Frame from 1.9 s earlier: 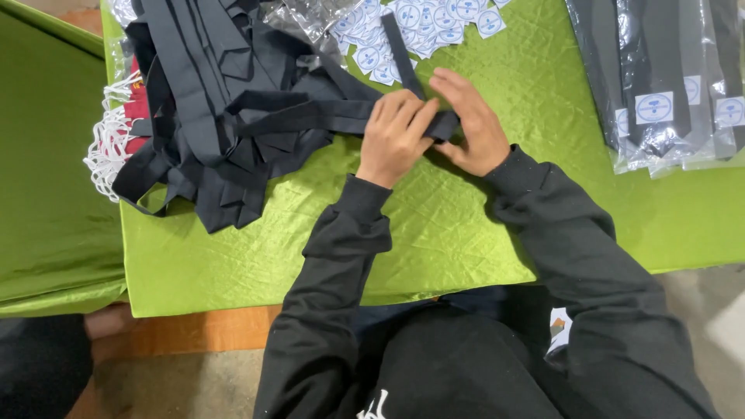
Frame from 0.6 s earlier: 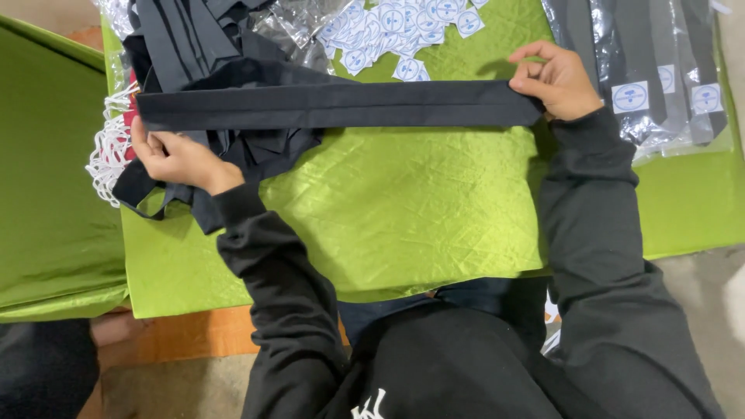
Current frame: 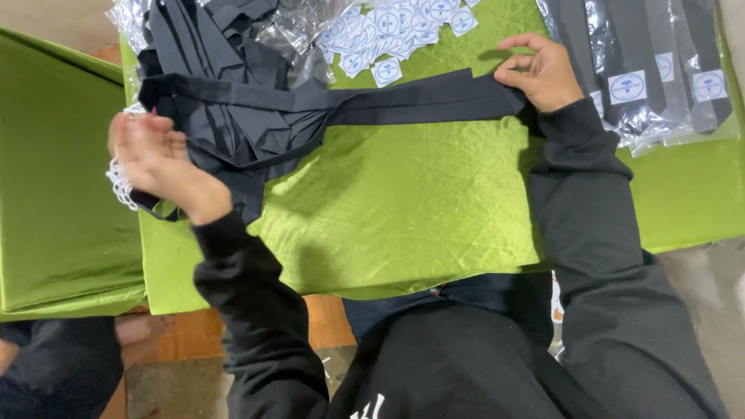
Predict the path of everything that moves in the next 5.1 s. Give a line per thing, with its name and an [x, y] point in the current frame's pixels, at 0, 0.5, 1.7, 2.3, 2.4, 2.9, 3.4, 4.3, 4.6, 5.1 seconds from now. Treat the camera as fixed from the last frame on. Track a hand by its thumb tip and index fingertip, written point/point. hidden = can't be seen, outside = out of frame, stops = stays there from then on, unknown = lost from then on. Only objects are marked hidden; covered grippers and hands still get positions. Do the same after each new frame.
dark grey necktie: [349, 107] [347, 106] [345, 115] [353, 119] [352, 122] [357, 136] [362, 138] [360, 141] [368, 144] [366, 145]
left hand: [136, 125]/[123, 115] [434, 112]/[412, 98] [379, 98]/[380, 67] [414, 111]/[384, 77] [416, 115]/[385, 81] [421, 121]/[418, 112] [421, 114]/[408, 97] [410, 112]/[396, 98] [426, 117]/[410, 99] [416, 115]/[401, 102]
right hand: [496, 75]/[499, 50] [484, 104]/[473, 73] [452, 111]/[451, 93] [471, 90]/[470, 86] [460, 107]/[456, 83] [472, 105]/[455, 75] [492, 65]/[460, 96] [511, 63]/[464, 98] [494, 69]/[458, 90] [463, 106]/[454, 85]

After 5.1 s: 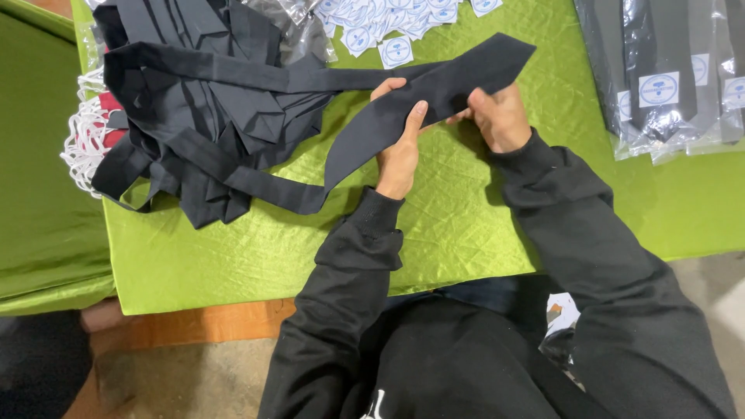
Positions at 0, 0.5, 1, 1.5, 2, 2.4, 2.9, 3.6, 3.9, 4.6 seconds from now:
left hand: [421, 101]/[404, 85] [432, 108]/[417, 88] [431, 110]/[420, 84] [434, 115]/[410, 71] [423, 109]/[404, 70] [422, 110]/[401, 71] [420, 108]/[406, 73] [412, 103]/[405, 82] [416, 106]/[412, 80] [426, 101]/[437, 89]
right hand: [471, 94]/[460, 69] [450, 100]/[446, 99] [445, 105]/[445, 95] [507, 65]/[464, 71] [503, 59]/[544, 24] [445, 97]/[447, 92] [513, 63]/[557, 21] [514, 65]/[485, 50] [526, 60]/[466, 62] [488, 68]/[469, 70]

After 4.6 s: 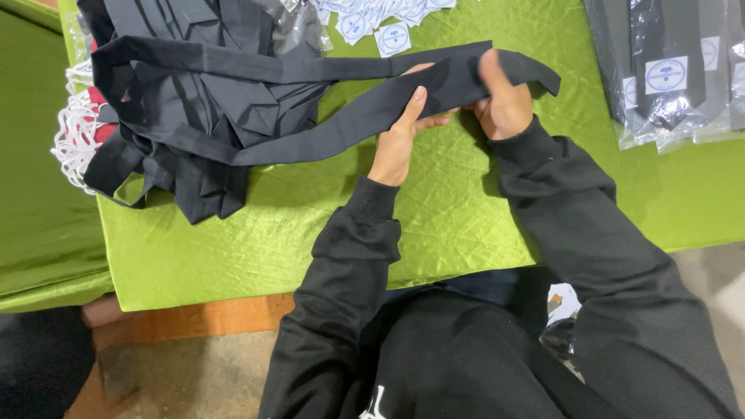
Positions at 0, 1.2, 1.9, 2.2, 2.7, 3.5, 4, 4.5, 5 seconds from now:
dark grey necktie: [361, 119] [372, 112] [355, 68] [361, 73] [367, 82] [369, 96] [375, 90] [381, 83] [394, 87]
left hand: [425, 89]/[437, 76] [447, 100]/[453, 121] [563, 307]/[550, 298] [538, 200]/[531, 194] [438, 77]/[428, 52] [411, 74]/[409, 50] [417, 73]/[417, 61] [402, 70]/[398, 47] [413, 73]/[419, 54]
right hand: [489, 53]/[469, 56] [496, 42]/[487, 32] outside [476, 5]/outside [495, 22]/[459, 39] [440, 74]/[441, 76] [506, 28]/[483, 24] [445, 65]/[449, 63] [476, 41]/[468, 36]

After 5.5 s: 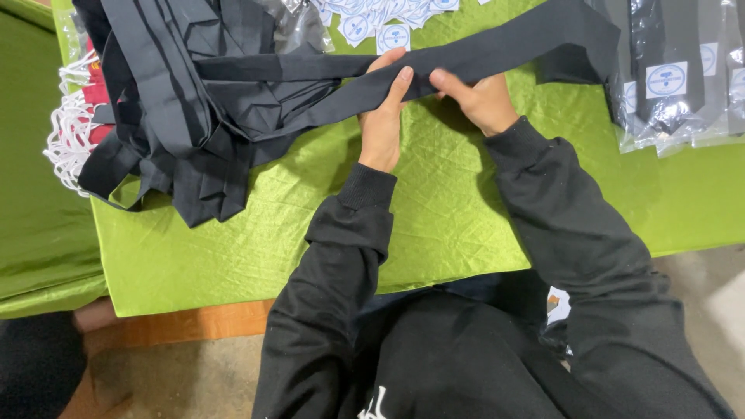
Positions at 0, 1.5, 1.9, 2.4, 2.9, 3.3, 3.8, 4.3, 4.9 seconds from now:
dark grey necktie: [417, 72] [443, 67] [455, 65] [455, 63] [496, 62] [466, 64] [489, 67] [499, 58] [516, 54]
left hand: [406, 71]/[402, 51] [423, 75]/[432, 87] [419, 73]/[419, 68] [415, 72]/[419, 59] [417, 73]/[422, 64] [416, 74]/[421, 78] [417, 77]/[420, 69] [408, 71]/[412, 67] [411, 75]/[411, 62]
right hand: [432, 72]/[440, 89] [469, 42]/[475, 42] [424, 82]/[423, 76] [502, 32]/[459, 54] [461, 49]/[455, 48] [482, 38]/[457, 56] [442, 63]/[436, 82] [450, 57]/[449, 61] [471, 52]/[446, 61]

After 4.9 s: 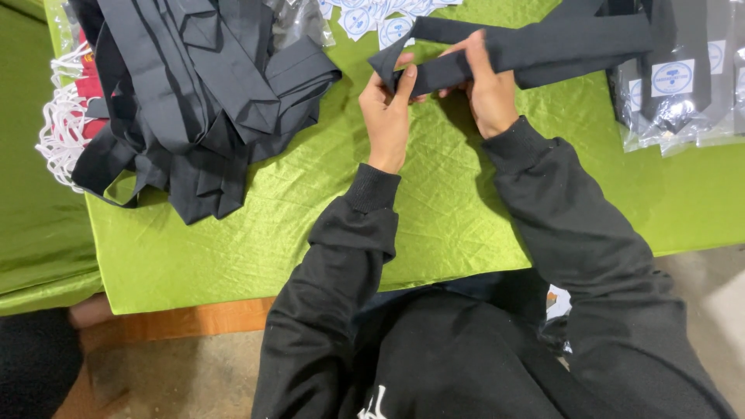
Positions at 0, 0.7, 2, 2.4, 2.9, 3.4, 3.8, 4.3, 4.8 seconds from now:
dark grey necktie: [518, 49] [524, 57] [516, 76] [527, 78] [532, 59] [538, 62] [532, 39] [549, 56] [555, 57]
left hand: [411, 70]/[411, 56] [397, 70]/[404, 61] [403, 73]/[410, 81] [373, 63]/[405, 60] [405, 70]/[413, 61] [417, 75]/[423, 68] [423, 74]/[424, 66] [417, 74]/[412, 57] [422, 79]/[418, 60]
right hand: [472, 46]/[447, 56] [453, 56]/[450, 60] [478, 51]/[429, 84] [437, 68]/[427, 56] [492, 45]/[452, 68] [429, 73]/[430, 83] [449, 52]/[446, 77] [456, 52]/[461, 13] [437, 61]/[428, 57]

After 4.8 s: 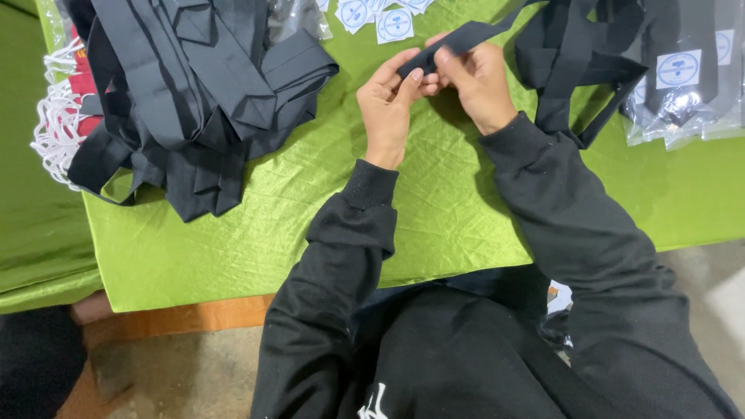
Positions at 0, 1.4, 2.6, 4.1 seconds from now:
dark grey necktie: [559, 47] [470, 45] [442, 42] outside
left hand: [422, 71]/[417, 51] [214, 52]/[230, 52] [456, 98]/[458, 83] [272, 60]/[252, 21]
right hand: [437, 52]/[428, 48] [483, 45]/[497, 40] unknown

